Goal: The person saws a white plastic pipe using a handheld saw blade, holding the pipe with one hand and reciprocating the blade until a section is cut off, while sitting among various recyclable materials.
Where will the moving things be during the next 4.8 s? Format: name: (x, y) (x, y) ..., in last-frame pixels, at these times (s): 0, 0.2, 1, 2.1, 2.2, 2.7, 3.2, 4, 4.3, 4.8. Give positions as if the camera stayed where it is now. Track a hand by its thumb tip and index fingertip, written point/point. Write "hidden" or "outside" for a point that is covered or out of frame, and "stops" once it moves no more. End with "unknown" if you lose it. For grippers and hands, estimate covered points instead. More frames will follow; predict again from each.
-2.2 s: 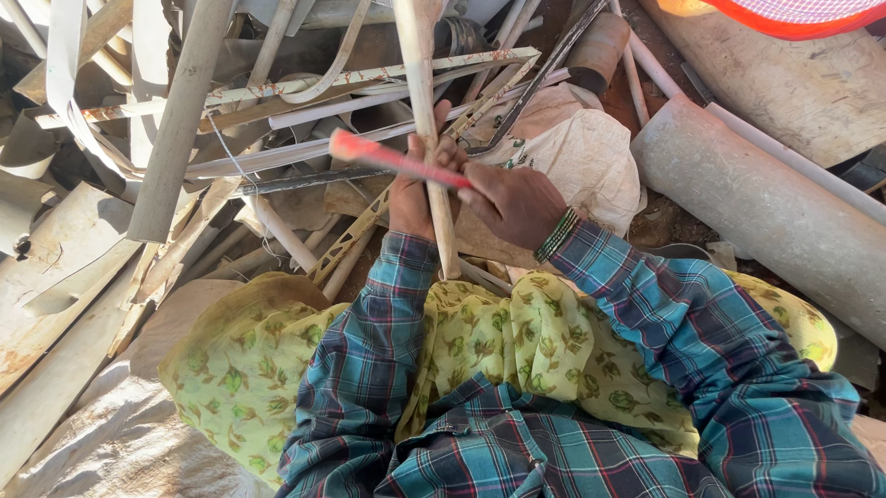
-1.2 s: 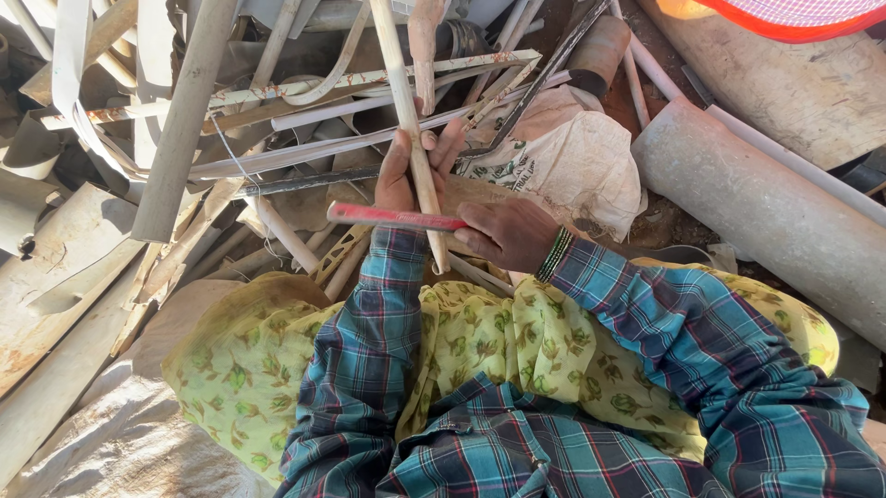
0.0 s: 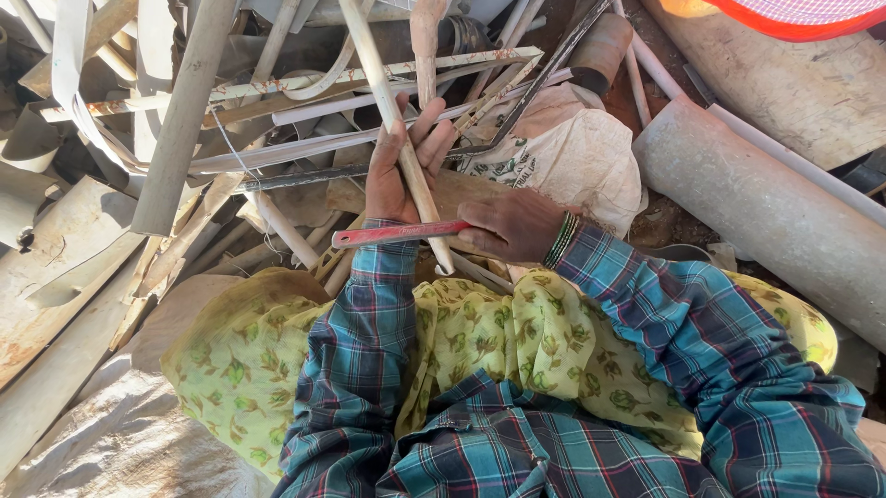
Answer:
white plastic pipe: (395, 127) (424, 137) (409, 132) (403, 123) (392, 123) (409, 136) (378, 133) (399, 128) (413, 133) (375, 128)
red saw blade: (403, 232) (407, 164) (402, 169) (378, 246) (375, 241) (402, 146) (387, 206) (387, 214) (389, 187) (386, 252)
left hand: (399, 130)/(411, 106) (411, 129)/(436, 128) (395, 122)/(417, 101) (371, 115)/(417, 116) (353, 123)/(410, 95) (383, 119)/(424, 115) (354, 120)/(395, 112) (376, 111)/(415, 100) (380, 117)/(417, 109) (357, 115)/(394, 96)
right hand: (465, 228)/(472, 211) (465, 199)/(481, 189) (462, 197)/(480, 195) (440, 253)/(447, 239) (440, 251)/(446, 236) (455, 195)/(464, 176) (446, 223)/(465, 216) (447, 227)/(465, 220) (451, 213)/(467, 201) (451, 242)/(465, 225)

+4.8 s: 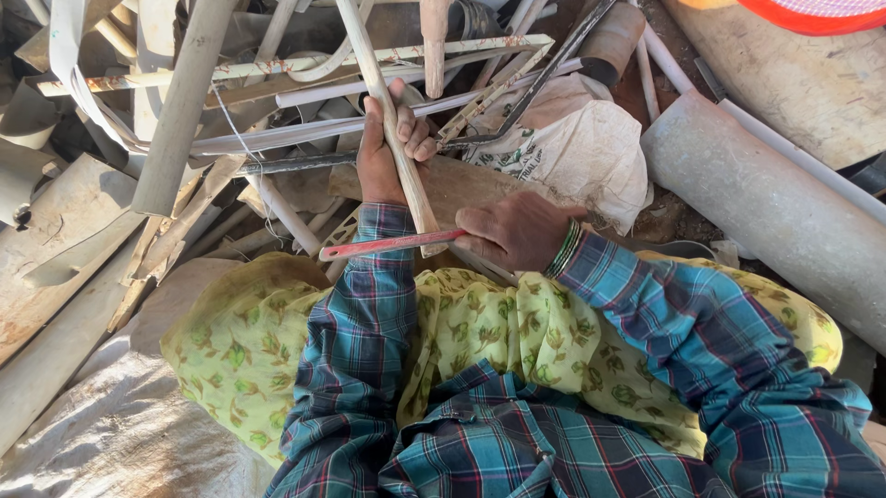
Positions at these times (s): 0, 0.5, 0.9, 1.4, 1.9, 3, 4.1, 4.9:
white plastic pipe: (388, 118) (424, 127) (442, 129) (444, 129) (401, 139) (436, 157) (434, 157) (448, 176)
red saw blade: (395, 243) (400, 167) (405, 156) (410, 176) (440, 132) (390, 182) (398, 180) (414, 161)
left hand: (370, 103)/(408, 85) (394, 110)/(436, 101) (422, 114)/(451, 99) (453, 137)/(461, 96) (373, 98)/(379, 73) (397, 103)/(437, 81) (415, 98)/(441, 110) (412, 113)/(430, 117)
right hand: (462, 236)/(475, 219) (464, 209)/(467, 195) (460, 199)/(478, 189) (467, 208)/(476, 201) (471, 216)/(460, 201) (449, 213)/(467, 196) (462, 217)/(451, 193) (464, 196)/(476, 177)

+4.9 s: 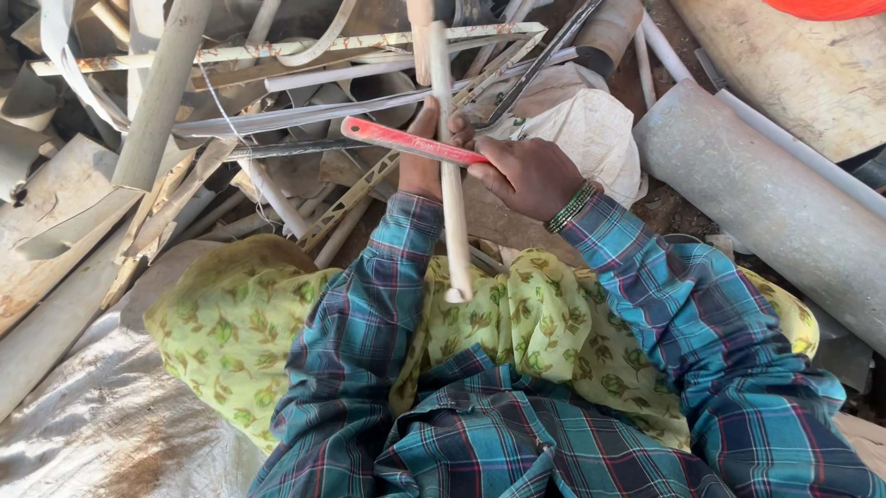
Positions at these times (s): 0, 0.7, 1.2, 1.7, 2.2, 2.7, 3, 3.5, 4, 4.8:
white plastic pipe: (448, 162) (439, 154) (437, 149) (396, 132) (441, 149) (413, 142) (430, 154) (393, 135) (435, 150) (440, 146)
red saw blade: (414, 144) (405, 154) (415, 144) (397, 243) (403, 152) (408, 174) (412, 138) (407, 244) (413, 182) (412, 167)
left hand: (413, 94)/(432, 99) (402, 89)/(428, 92) (396, 95)/(439, 88) (386, 75)/(401, 80) (418, 103)/(435, 115) (384, 69)/(406, 86) (392, 79)/(422, 70) (390, 73)/(397, 63) (426, 89)/(436, 102) (415, 89)/(413, 67)
right hand: (463, 182)/(477, 163) (474, 205)/(459, 183) (469, 190)/(479, 179) (457, 236)/(466, 221) (463, 197)/(466, 185) (465, 208)/(470, 199) (460, 187)/(474, 166) (469, 234)/(483, 219) (472, 205)/(490, 195) (469, 196)/(481, 188)

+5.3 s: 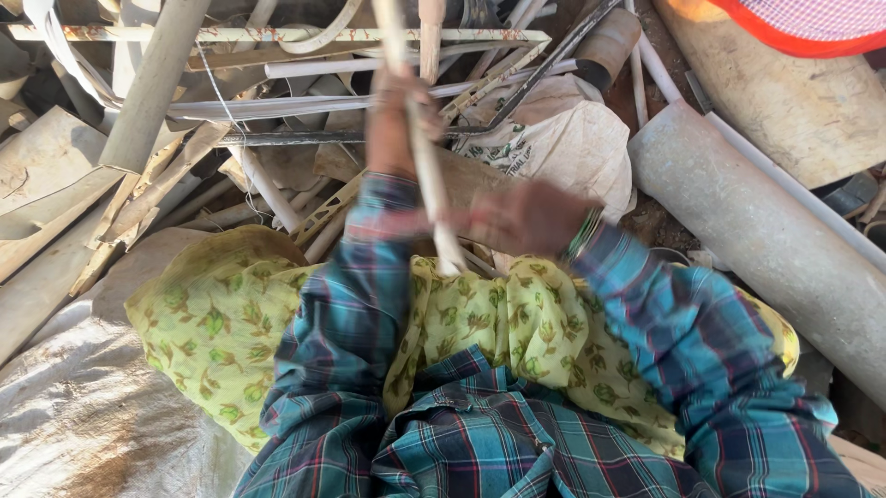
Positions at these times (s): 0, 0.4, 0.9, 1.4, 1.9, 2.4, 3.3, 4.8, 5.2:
white plastic pipe: (418, 131) (402, 128) (402, 133) (375, 119) (434, 93) (459, 97) (469, 108) (437, 93) (443, 99)
red saw blade: (415, 223) (403, 251) (402, 211) (420, 176) (422, 148) (412, 166) (457, 108) (402, 187) (410, 155)
left hand: (402, 71)/(418, 69) (378, 65)/(396, 51) (355, 63)/(396, 83) (344, 71)/(365, 81) (412, 75)/(445, 69) (442, 85)/(474, 98) (447, 97)/(481, 68) (434, 85)/(451, 72) (429, 84)/(449, 77)
right hand: (476, 224)/(456, 211) (467, 239)/(468, 233) (463, 224)/(473, 214) (459, 240)/(464, 210) (475, 190)/(482, 185) (471, 202)/(462, 185) (499, 153)/(503, 143) (462, 203)/(476, 203) (467, 201)/(477, 196)

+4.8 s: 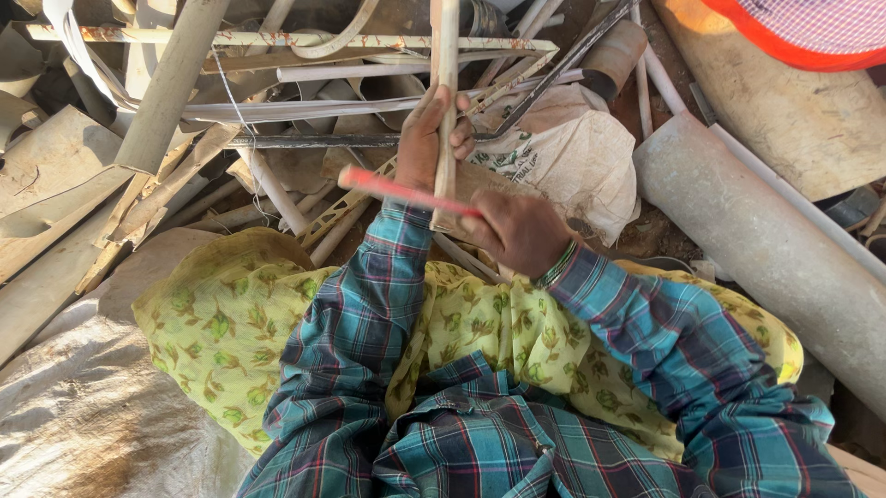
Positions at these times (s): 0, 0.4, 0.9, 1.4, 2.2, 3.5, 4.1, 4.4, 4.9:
white plastic pipe: (447, 104) (453, 110) (458, 111) (455, 110) (465, 110) (463, 114) (467, 114) (474, 113) (455, 102)
red saw blade: (411, 195) (420, 163) (426, 166) (408, 211) (417, 167) (438, 164) (461, 118) (458, 125) (439, 180)
left hand: (445, 96)/(461, 83) (440, 95)/(459, 88) (441, 98)/(464, 89) (455, 104)/(460, 75) (493, 158)/(479, 69) (447, 92)/(484, 73) (450, 101)/(465, 75) (456, 108)/(471, 99) (449, 103)/(470, 92)
right hand: (470, 211)/(485, 211) (475, 210)/(485, 205) (477, 209)/(487, 209) (469, 215)/(486, 208) (477, 204)/(484, 189) (490, 192)/(495, 183) (493, 181)/(511, 178) (498, 182)/(508, 182) (490, 210)/(497, 206)

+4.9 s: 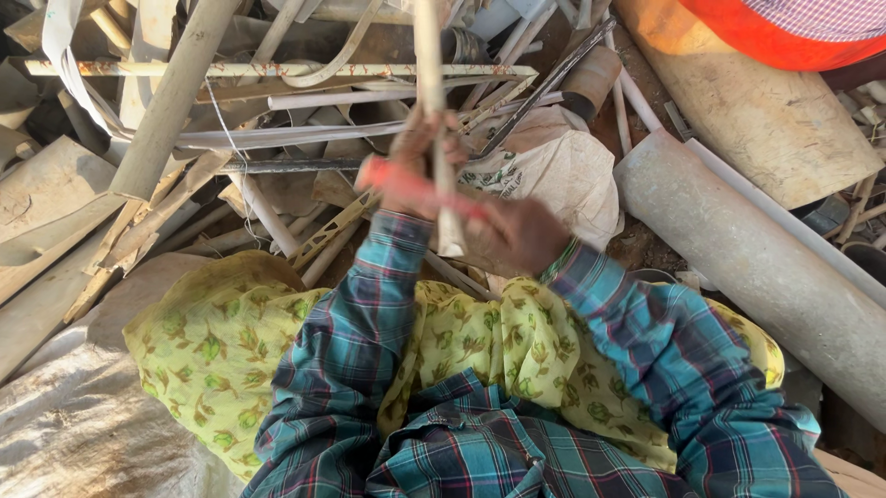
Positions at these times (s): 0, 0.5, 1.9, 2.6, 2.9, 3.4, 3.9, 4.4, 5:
white plastic pipe: (436, 118) (432, 114) (441, 112) (430, 114) (416, 106) (447, 113) (412, 108) (439, 113) (416, 105)
red saw blade: (424, 192) (408, 228) (426, 164) (421, 157) (411, 204) (428, 161) (409, 227) (425, 170) (410, 217)
left hand: (430, 119)/(451, 107) (431, 107)/(445, 89) (425, 111)/(450, 111) (404, 105)/(440, 112) (411, 111)/(431, 92) (421, 109)/(451, 92) (407, 105)/(428, 88) (415, 112)/(439, 94) (412, 113)/(430, 94)
right hand: (474, 220)/(480, 216) (463, 241)/(479, 230) (475, 213)/(470, 198) (469, 209)/(469, 197) (466, 227)/(466, 223) (471, 209)/(476, 201) (465, 236)/(472, 223) (468, 217)/(478, 213) (465, 238)/(465, 228)

